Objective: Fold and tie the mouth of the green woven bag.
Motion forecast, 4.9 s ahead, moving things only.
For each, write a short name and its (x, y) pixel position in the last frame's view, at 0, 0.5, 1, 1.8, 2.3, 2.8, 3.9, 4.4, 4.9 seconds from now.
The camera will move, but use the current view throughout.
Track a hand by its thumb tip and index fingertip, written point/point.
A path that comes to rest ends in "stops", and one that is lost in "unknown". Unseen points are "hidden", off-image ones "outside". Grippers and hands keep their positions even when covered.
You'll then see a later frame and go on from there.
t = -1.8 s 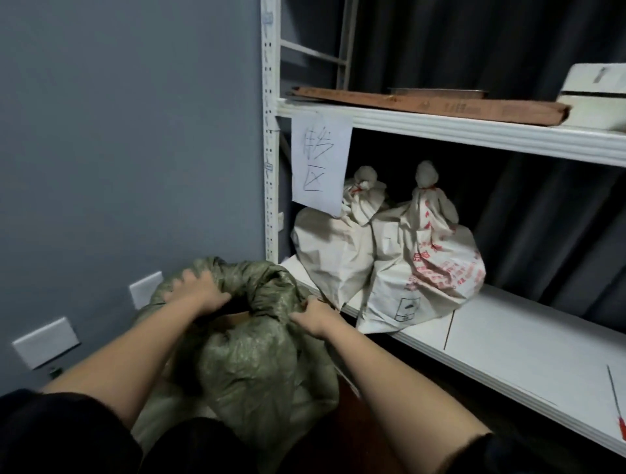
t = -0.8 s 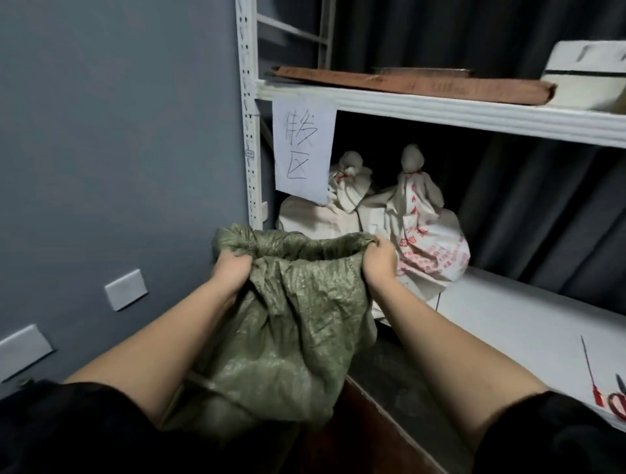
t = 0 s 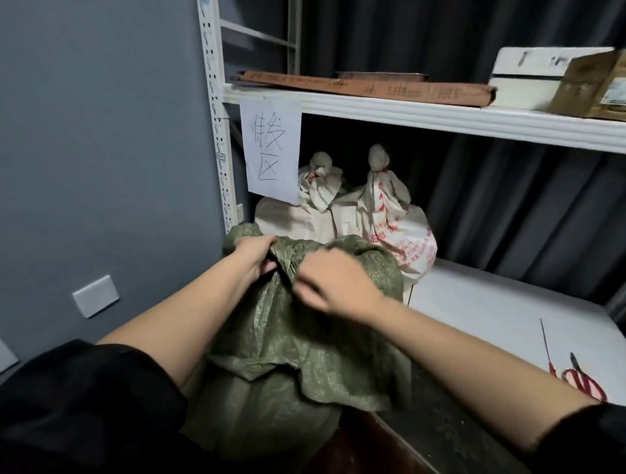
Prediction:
green woven bag: (293, 347) (274, 351) (268, 313) (268, 279) (265, 265) (261, 269) (245, 282) (243, 286) (257, 288)
left hand: (276, 238)/(264, 240) (272, 232)/(268, 234) (258, 192)/(247, 193) (243, 180)/(255, 186) (252, 214)/(253, 207) (241, 209)/(248, 207) (168, 192)/(183, 195) unknown
right hand: (294, 282)/(305, 281) (276, 312)/(282, 307) (320, 146)/(310, 153) (297, 93)/(300, 95) (271, 10)/outside (290, 78)/(270, 82) (290, 178)/(282, 134) (247, 179)/(221, 188) (249, 185)/(254, 160)

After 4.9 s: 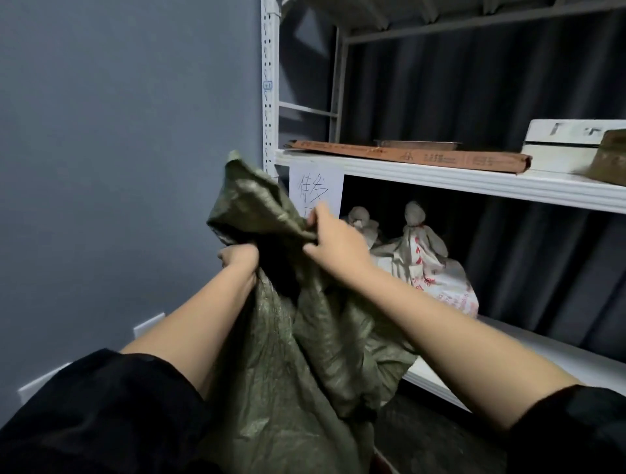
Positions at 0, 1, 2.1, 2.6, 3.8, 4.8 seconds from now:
green woven bag: (303, 337) (313, 323) (306, 319) (317, 313) (315, 328) (300, 317)
left hand: (241, 249)/(226, 255) (280, 235)/(288, 240) (271, 244)/(275, 242) (299, 235)/(297, 245) (313, 259)/(306, 254) (290, 262)/(295, 270)
right hand: (306, 244)/(311, 223) (320, 202)/(332, 196) (345, 219)/(350, 216) (349, 177)/(352, 195) (358, 201)/(349, 196) (357, 232)/(363, 241)

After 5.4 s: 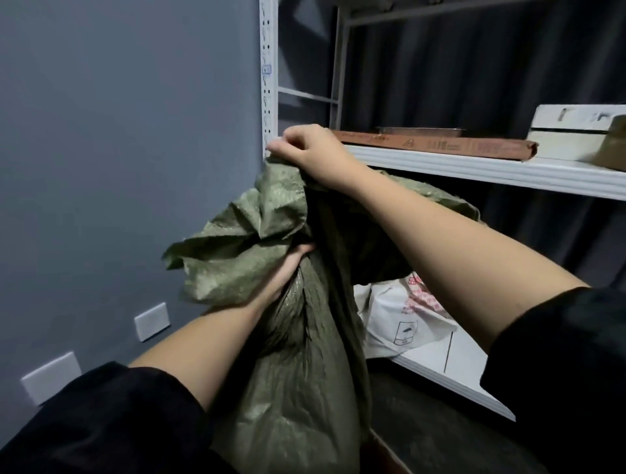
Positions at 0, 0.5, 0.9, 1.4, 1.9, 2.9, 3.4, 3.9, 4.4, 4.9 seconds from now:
green woven bag: (298, 318) (295, 312) (302, 316) (298, 320) (316, 326) (338, 338) (319, 346) (314, 366) (327, 395) (336, 390)
left hand: (317, 233)/(316, 241) (297, 240)/(311, 248) (348, 258)/(342, 251) (311, 233)/(317, 230) (356, 236)/(360, 251) (370, 302)/(350, 291) (330, 304)/(338, 313) (330, 315)/(339, 330) (336, 329)/(333, 293) (338, 322)/(326, 315)
right hand: (268, 142)/(294, 160) (355, 252)/(354, 233) (345, 185)/(338, 188) (333, 238)/(324, 225) (299, 287)/(303, 282) (320, 272)/(323, 285) (354, 308)/(335, 277) (330, 313)/(323, 299) (350, 336)/(354, 347) (349, 294)/(346, 268)

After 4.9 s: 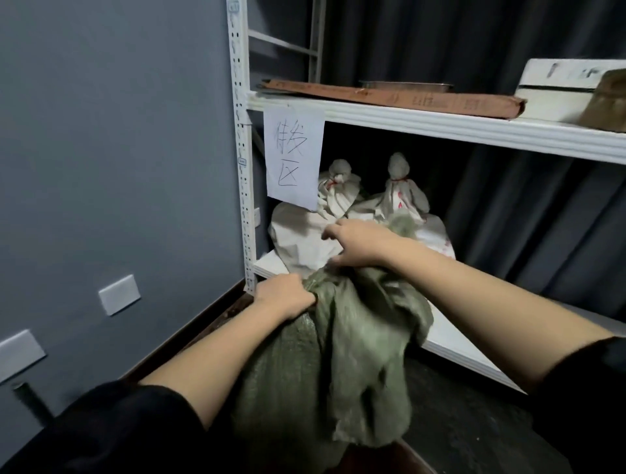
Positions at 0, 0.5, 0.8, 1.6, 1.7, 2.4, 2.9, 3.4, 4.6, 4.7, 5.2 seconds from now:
green woven bag: (313, 357) (288, 335) (303, 334) (319, 372) (319, 372) (309, 360) (310, 346) (312, 371) (318, 357) (314, 355) (309, 353)
left hand: (315, 289)/(303, 283) (302, 268)/(297, 277) (323, 272)/(321, 272) (315, 319)/(331, 274) (324, 322)/(336, 278) (328, 287)/(305, 311) (332, 294)/(327, 306) (328, 320)/(327, 284) (334, 287)/(323, 292) (326, 300)/(321, 306) (319, 298)/(310, 308)
right hand: (326, 260)/(324, 234) (305, 367)/(305, 349) (340, 319)/(309, 264) (348, 316)/(341, 311) (351, 310)/(341, 316) (340, 248)/(334, 240) (343, 334)/(318, 277) (334, 314)/(330, 283) (328, 338)/(334, 272) (359, 314)/(339, 266) (457, 279)/(452, 277)

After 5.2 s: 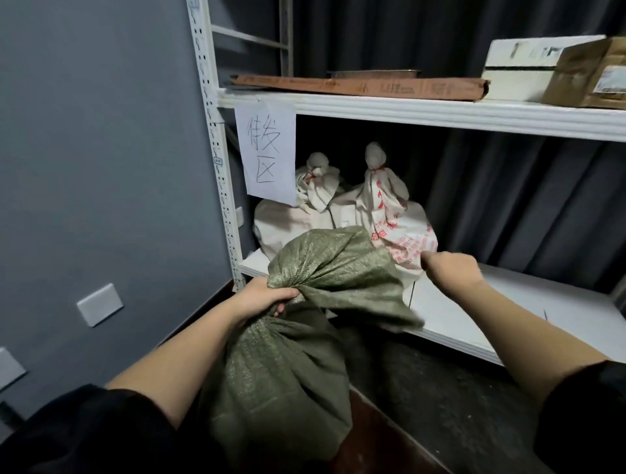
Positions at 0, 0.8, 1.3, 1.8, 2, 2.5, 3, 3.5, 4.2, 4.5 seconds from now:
green woven bag: (289, 347) (295, 342) (294, 344) (295, 347) (297, 346) (298, 343) (295, 350) (295, 366) (293, 352) (284, 353)
left hand: (296, 292)/(287, 302) (299, 296)/(288, 307) (295, 298)/(288, 304) (294, 297)/(284, 304) (294, 304)/(290, 306) (287, 305)/(291, 295) (300, 295)/(304, 281) (300, 325)/(294, 304) (298, 296)/(297, 299) (287, 290)/(290, 300)
right hand: (432, 263)/(428, 261) (373, 259)/(353, 272) (374, 282)/(369, 289) (407, 278)/(396, 278) (369, 272)/(361, 282) (397, 225)/(393, 233) (313, 331)/(284, 279) (329, 300)/(326, 289) (312, 318)/(306, 285) (304, 336)/(298, 286)

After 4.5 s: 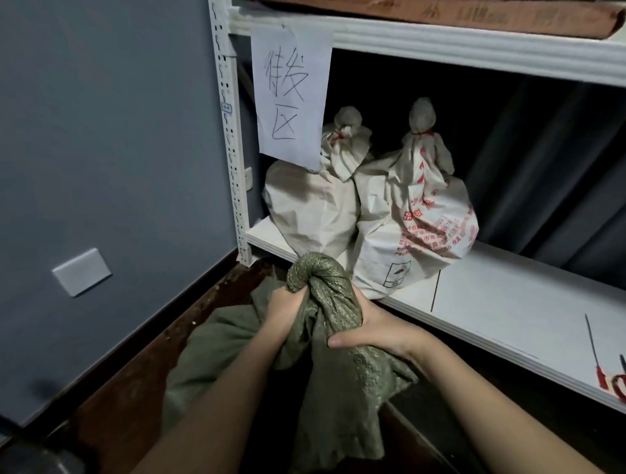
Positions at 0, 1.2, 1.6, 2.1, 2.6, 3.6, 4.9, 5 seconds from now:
green woven bag: (303, 362) (295, 361) (300, 366) (319, 384) (350, 382) (338, 379) (464, 453) (481, 447)
left hand: (308, 279)/(310, 291) (310, 265)/(304, 267) (317, 264)/(314, 267) (343, 269)/(345, 271) (377, 269)/(368, 258) (390, 293)/(340, 269) (529, 328)/(489, 294) (535, 330)/(499, 297)
right hand: (332, 346)/(328, 280) (291, 335)/(323, 289) (319, 334)/(336, 280) (337, 356)/(354, 328) (371, 338)/(385, 282) (338, 294)/(332, 286) (454, 366)/(480, 332) (471, 370)/(495, 339)

